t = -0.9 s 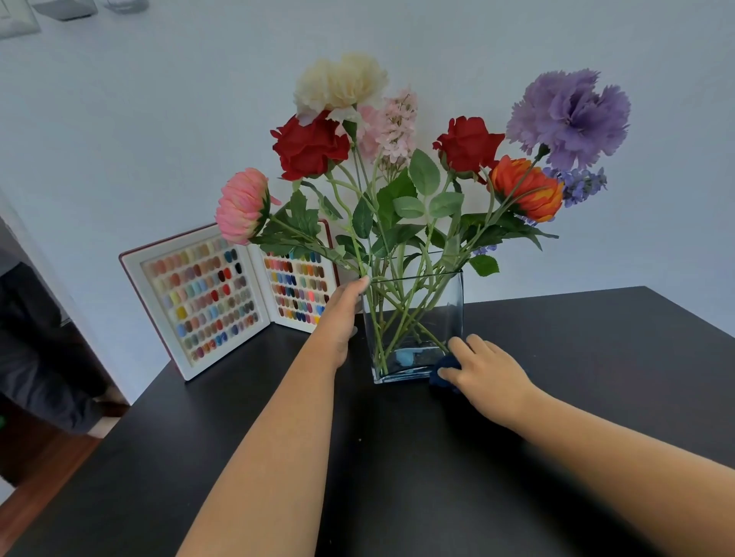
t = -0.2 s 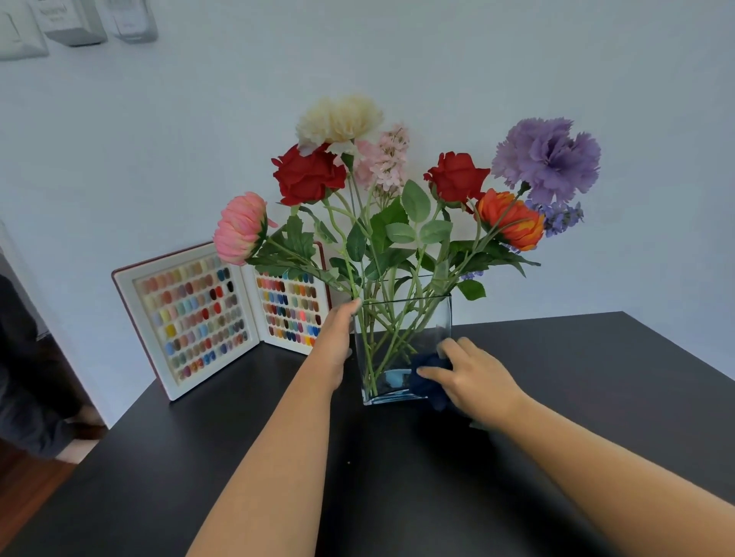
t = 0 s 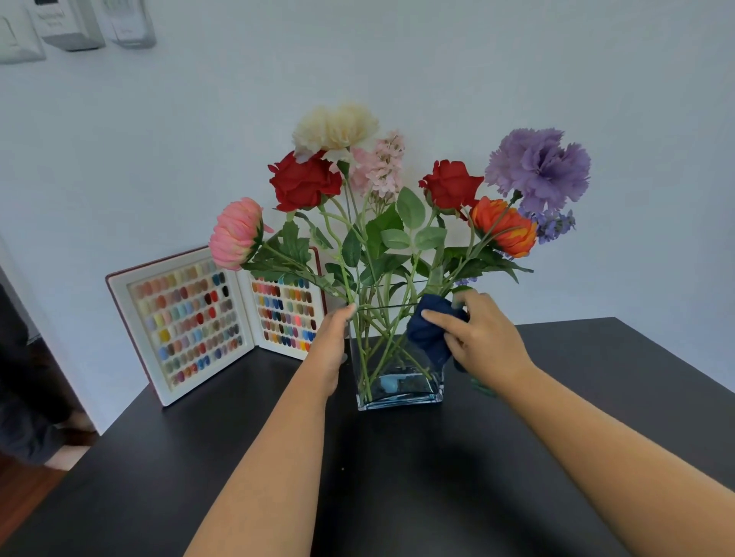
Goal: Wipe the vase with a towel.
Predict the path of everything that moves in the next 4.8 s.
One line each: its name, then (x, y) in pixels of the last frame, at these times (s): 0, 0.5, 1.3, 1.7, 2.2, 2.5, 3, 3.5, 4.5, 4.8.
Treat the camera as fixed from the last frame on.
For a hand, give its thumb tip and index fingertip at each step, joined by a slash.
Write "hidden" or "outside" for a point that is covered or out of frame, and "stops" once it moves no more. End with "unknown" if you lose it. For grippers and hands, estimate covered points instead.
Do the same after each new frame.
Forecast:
dark blue towel: (433, 330) (436, 345) (397, 324) (371, 380) (357, 396) (366, 402) (440, 401) (410, 330) (440, 389) (443, 390)
right hand: (453, 333)/(432, 311) (450, 345)/(433, 325) (415, 330)/(397, 304) (390, 392)/(370, 366) (376, 410)/(357, 389) (390, 423)/(379, 410) (456, 413)/(438, 392) (432, 337)/(409, 316) (448, 388)/(430, 363) (451, 380)/(432, 355)

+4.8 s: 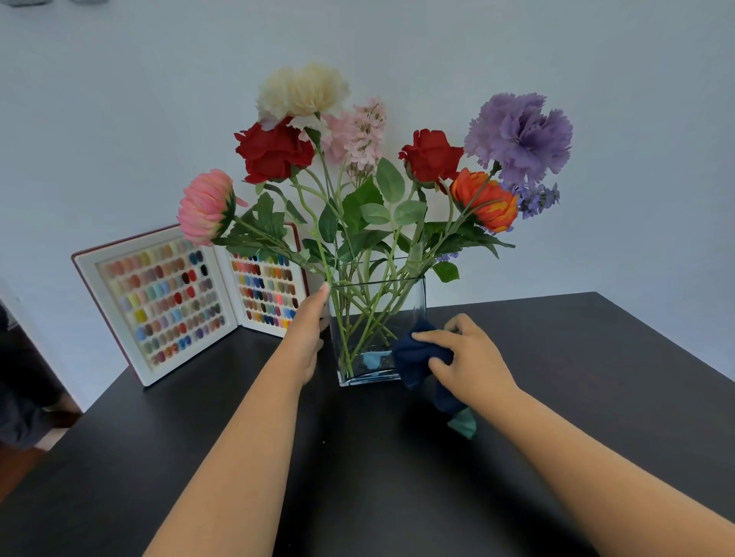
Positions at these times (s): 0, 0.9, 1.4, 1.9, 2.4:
dark blue towel: (424, 364) (518, 405) outside outside outside
left hand: (327, 285)/(336, 287) (487, 357)/(485, 370) outside outside outside
right hand: (432, 354)/(413, 330) (542, 364)/(541, 325) outside outside outside

